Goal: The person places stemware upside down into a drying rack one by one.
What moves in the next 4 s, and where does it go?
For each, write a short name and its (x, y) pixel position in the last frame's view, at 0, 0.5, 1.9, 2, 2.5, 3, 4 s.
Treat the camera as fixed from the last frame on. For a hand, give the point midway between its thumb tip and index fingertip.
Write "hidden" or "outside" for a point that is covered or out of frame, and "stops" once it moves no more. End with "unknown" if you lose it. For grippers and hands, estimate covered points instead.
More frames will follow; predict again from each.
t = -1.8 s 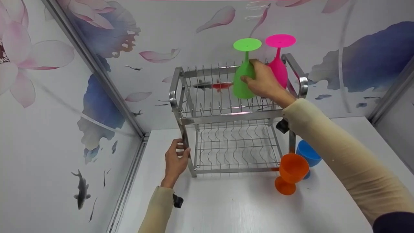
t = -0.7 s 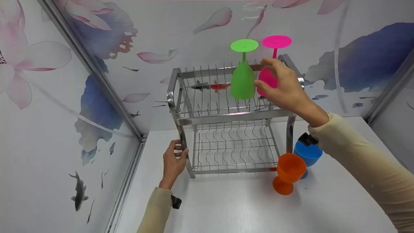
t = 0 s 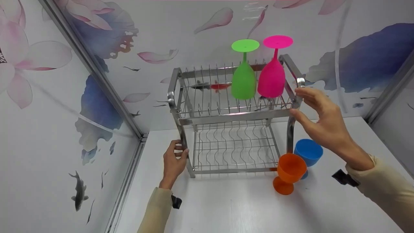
orange plastic goblet: (290, 172) (290, 172) (289, 172) (289, 172) (292, 171) (293, 170) (292, 161)
left hand: (190, 145) (190, 146) (190, 146) (190, 146) (190, 146) (187, 148) (211, 155)
right hand: (295, 103) (317, 146) (290, 172) (290, 171) (293, 171) (296, 171) (295, 162)

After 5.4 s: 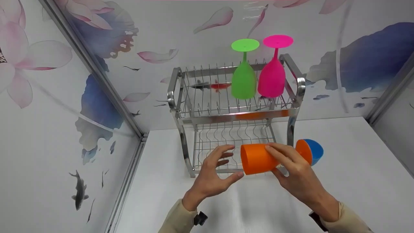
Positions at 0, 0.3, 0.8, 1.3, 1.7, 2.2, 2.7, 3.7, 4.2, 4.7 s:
orange plastic goblet: (267, 157) (263, 159) (262, 158) (260, 157) (259, 154) (259, 156) (263, 157) (259, 127) (245, 102) (232, 75)
left hand: (242, 160) (246, 159) (247, 159) (244, 157) (242, 157) (242, 159) (245, 159) (195, 143) (187, 140) (188, 141)
right hand: (270, 160) (267, 161) (265, 161) (264, 164) (267, 173) (270, 156) (267, 155) (263, 124) (245, 101) (230, 74)

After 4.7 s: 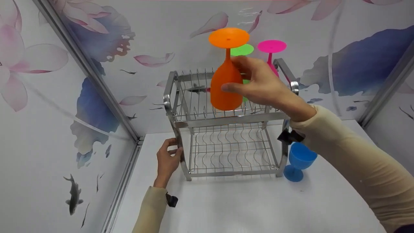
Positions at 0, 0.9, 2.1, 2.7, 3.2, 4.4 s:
orange plastic goblet: (227, 79) (209, 68) (209, 81) (209, 81) (210, 81) (213, 81)
right hand: (225, 78) (208, 67) (209, 77) (210, 79) (212, 78) (235, 83)

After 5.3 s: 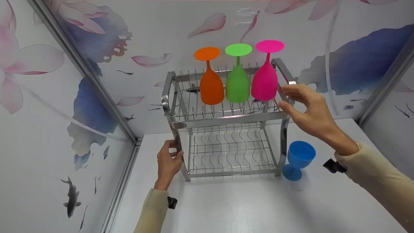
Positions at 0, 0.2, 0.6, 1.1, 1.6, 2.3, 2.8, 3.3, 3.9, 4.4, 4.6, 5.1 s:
blue plastic goblet: (299, 159) (299, 159) (299, 159) (299, 159) (299, 159) (299, 158) (299, 159) (300, 159) (306, 154) (311, 149) (310, 149) (299, 150)
right hand: (282, 98) (291, 104) (305, 119) (321, 142) (317, 158) (304, 163) (300, 163) (301, 160) (309, 156) (314, 153) (313, 152) (303, 153)

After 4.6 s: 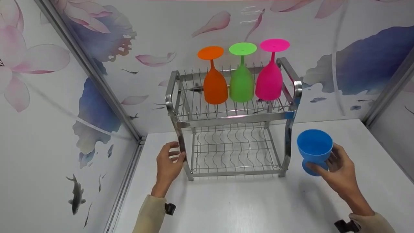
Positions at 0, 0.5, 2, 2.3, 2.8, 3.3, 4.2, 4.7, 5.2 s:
blue plastic goblet: (315, 150) (304, 151) (277, 155) (271, 156) (265, 158) (263, 160) (257, 157) (261, 160) (260, 155)
left hand: (185, 148) (193, 149) (234, 158) (241, 159) (249, 161) (249, 161) (242, 161) (245, 164) (231, 156)
right hand: (318, 153) (308, 154) (278, 160) (271, 161) (266, 163) (262, 165) (267, 166) (266, 156) (266, 151)

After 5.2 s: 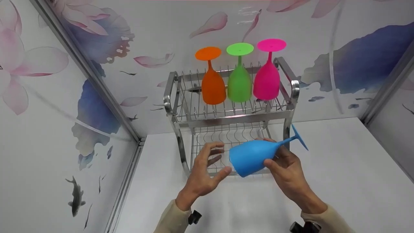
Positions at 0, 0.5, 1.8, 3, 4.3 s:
blue plastic goblet: (259, 155) (255, 143) (214, 100) (184, 79) (184, 82)
left hand: (230, 156) (192, 152) (188, 151) stops
right hand: (265, 151) (262, 139) (215, 97) (184, 76) (185, 80)

